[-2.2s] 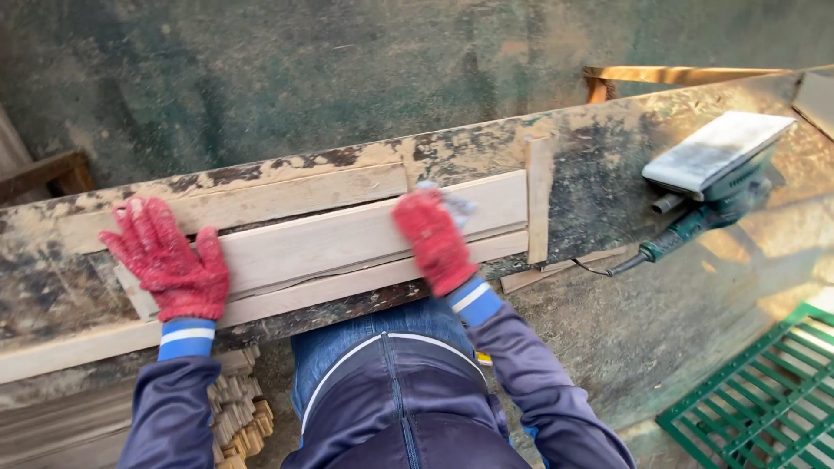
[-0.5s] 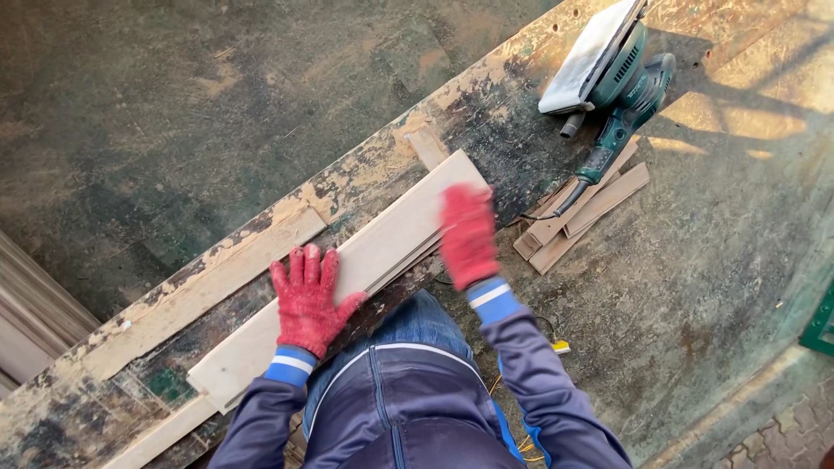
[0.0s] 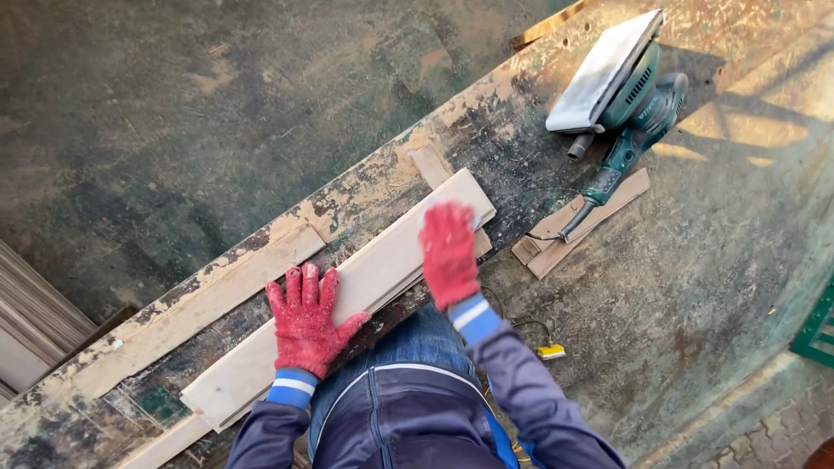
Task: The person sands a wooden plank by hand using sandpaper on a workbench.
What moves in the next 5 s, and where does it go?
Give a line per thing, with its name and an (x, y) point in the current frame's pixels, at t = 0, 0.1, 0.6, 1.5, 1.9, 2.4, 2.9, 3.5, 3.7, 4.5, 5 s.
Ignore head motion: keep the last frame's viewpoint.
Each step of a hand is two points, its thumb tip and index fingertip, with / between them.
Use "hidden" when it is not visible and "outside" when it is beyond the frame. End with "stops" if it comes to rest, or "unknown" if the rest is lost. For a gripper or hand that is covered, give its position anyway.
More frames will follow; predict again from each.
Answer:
small folded sandpaper: (472, 221) (436, 186) (448, 166) (490, 189) (497, 206) (488, 200) (478, 193) (394, 228) (470, 169) (471, 162) (482, 187)
right hand: (424, 225)/(433, 199) (420, 207)/(426, 182) (451, 192)/(439, 172) (480, 203)/(486, 183) (488, 225)/(494, 211) (409, 248)/(415, 217) (460, 216)/(475, 188) (410, 249)/(393, 228) (447, 188)/(449, 165) (469, 185)/(472, 162) (477, 209)/(481, 187)

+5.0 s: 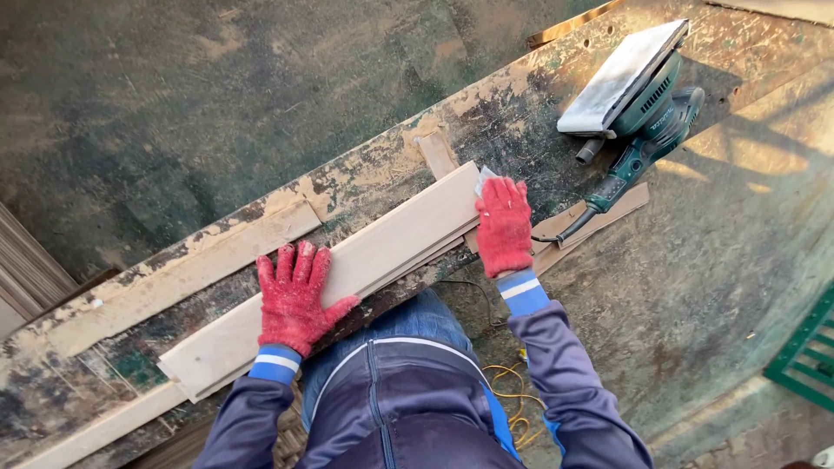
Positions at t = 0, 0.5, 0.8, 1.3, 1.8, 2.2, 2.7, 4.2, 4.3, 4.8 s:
pale wooden plank: (330, 281) (326, 286) (310, 300) (277, 309) (273, 309) (269, 307) (281, 299) stops
small folded sandpaper: (487, 181) (474, 238) (438, 222) (383, 252) (391, 238) (370, 247) (368, 251) (320, 239) (359, 216) (329, 239)
left hand: (353, 298)/(320, 248) (348, 304)/(313, 254) (225, 326)/(168, 308) (199, 331)/(144, 309) (198, 327)/(143, 306) (196, 325)/(140, 305) (206, 318)/(150, 297) stops
right hand: (481, 203)/(487, 181) (479, 257)/(481, 237) (424, 242)/(436, 216) (384, 269)/(385, 253) (387, 255)/(382, 236) (374, 263)/(370, 244) (370, 266)/(364, 247) (326, 258)/(317, 237) (355, 237)/(352, 218) (318, 265)/(315, 243)

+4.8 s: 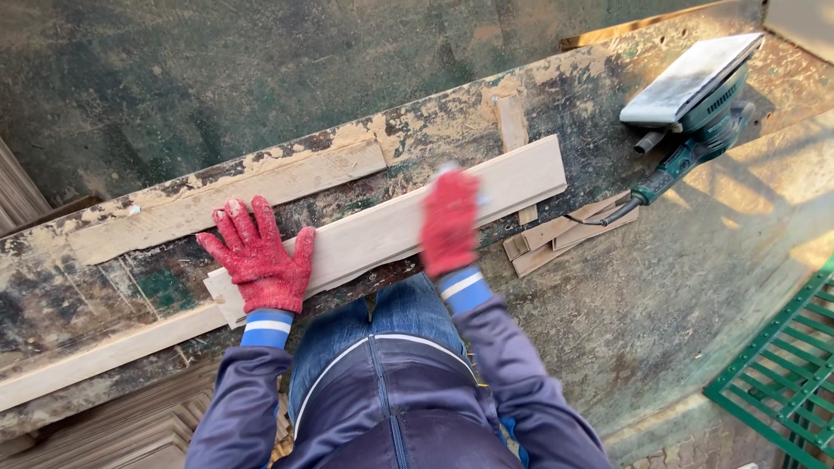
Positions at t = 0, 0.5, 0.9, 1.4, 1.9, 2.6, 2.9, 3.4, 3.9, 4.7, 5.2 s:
pale wooden plank: (387, 229) (390, 227) (389, 226) (392, 227) (392, 223) (401, 220) (399, 222) (361, 227) (356, 230) (352, 231) (366, 249)
small folded sandpaper: (450, 175) (491, 179) (523, 183) (474, 227) (509, 202) (542, 153) (416, 228) (307, 241) (347, 203) (283, 275) (390, 204)
left hand: (311, 230)/(252, 197) (311, 229)/(250, 196) (312, 230)/(252, 198) (314, 229)/(257, 194) (314, 230)/(267, 192) (326, 226)/(269, 192) (320, 228)/(262, 194) (271, 237)/(209, 213) (231, 255)/(174, 241) (229, 256)/(168, 246) (326, 319)/(301, 290)
right hand: (426, 201)/(438, 174) (440, 210)/(457, 183) (515, 206)/(523, 185) (478, 239)/(469, 226) (514, 206)/(507, 201) (536, 168)/(546, 145) (453, 228)/(453, 201) (328, 261)/(312, 237) (354, 237)/(348, 211) (309, 293)/(283, 272) (394, 226)/(391, 209)

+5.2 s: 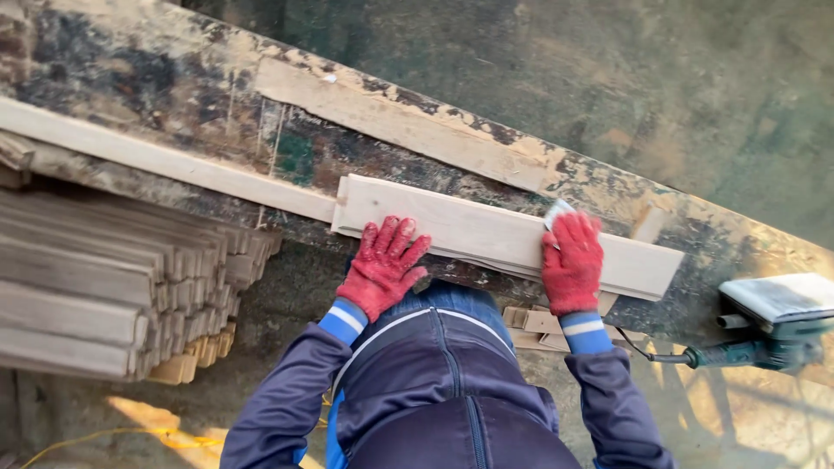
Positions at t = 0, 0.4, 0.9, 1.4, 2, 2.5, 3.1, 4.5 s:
pale wooden plank: (506, 238) (509, 252) (515, 242) (531, 251) (505, 288) (469, 250) (475, 269) (435, 274)
small folded sandpaper: (558, 215) (473, 198) (596, 219) (649, 264) (661, 250) (680, 228) (509, 219) (685, 170)
left hand: (423, 273)/(425, 235) (423, 277)/(434, 242) (440, 273)/(450, 237) (466, 267)/(460, 222) (414, 305)/(407, 272) (393, 289)/(379, 282) (319, 288)/(305, 272) (267, 356)/(244, 328)
right hand: (547, 235)/(555, 220) (436, 219)/(439, 196) (571, 240)/(577, 221) (607, 280)/(627, 263) (703, 278)/(699, 268) (678, 275)/(699, 248) (501, 240)/(506, 226) (668, 182)/(667, 168)

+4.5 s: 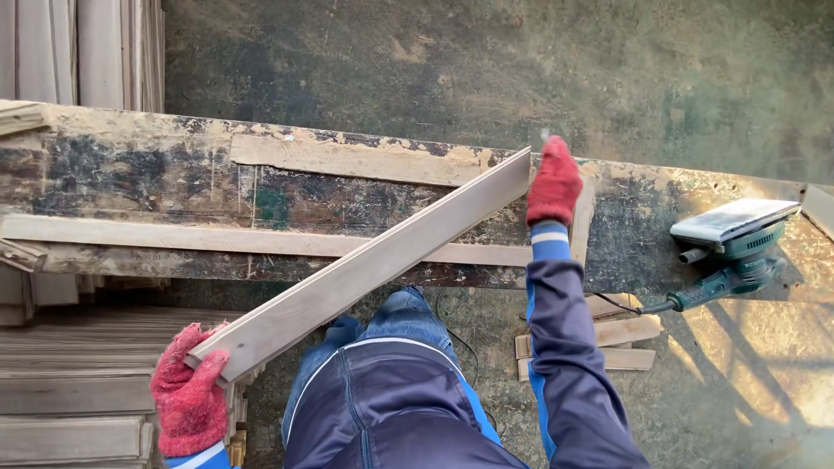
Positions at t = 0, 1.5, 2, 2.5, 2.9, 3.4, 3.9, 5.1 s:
pale wooden plank: (371, 264) (339, 240) (343, 227) (334, 209) (327, 217) (325, 218) (324, 219) (351, 242)
small folded sandpaper: (546, 137) (341, 251) (360, 211) (381, 140) (398, 106) (411, 90) (410, 91) hidden
left hand: (218, 359)/(194, 332) (203, 311)/(208, 302) (236, 340)/(235, 326) (300, 246)/(260, 222) (311, 233)/(285, 212) (310, 230)/(282, 212) (310, 230)/(283, 211) (386, 340)/(381, 312)
right hand: (537, 148)/(535, 140) (357, 284)/(343, 265) (379, 223)/(358, 216) (379, 167)/(372, 154) (399, 133)/(395, 128) (403, 117)/(401, 113) (403, 119)/(404, 126) unknown

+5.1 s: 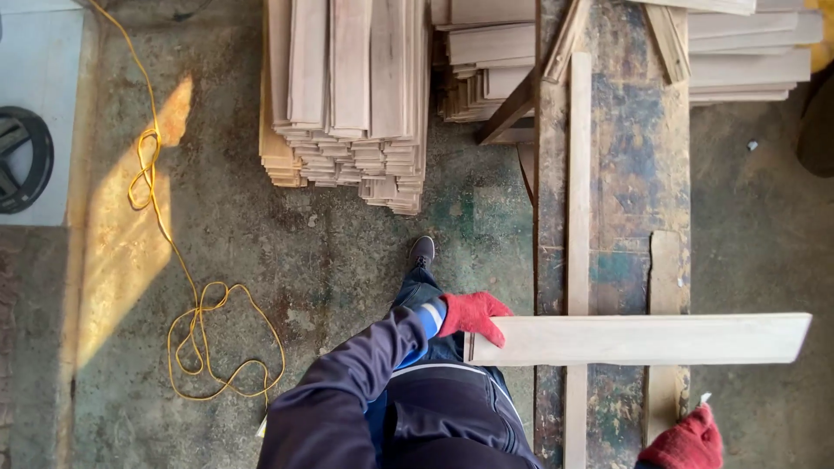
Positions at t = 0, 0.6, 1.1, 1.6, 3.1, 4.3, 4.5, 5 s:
pale wooden plank: (636, 339) (439, 110) (330, 83) (327, 41) outside hidden hidden hidden
small folded sandpaper: hidden hidden (547, 342) (541, 306) (524, 289) outside outside outside
pinkish wooden plank: (691, 4) (691, 4) (691, 4) (691, 4) outside (611, 463) outside outside
left hand: (498, 346)/(510, 333) (362, 245)/(369, 215) (308, 157)/(305, 144) (317, 122)/(312, 111) outside (585, 301)/(590, 286) (595, 324)/(600, 311) (631, 334)/(659, 307)

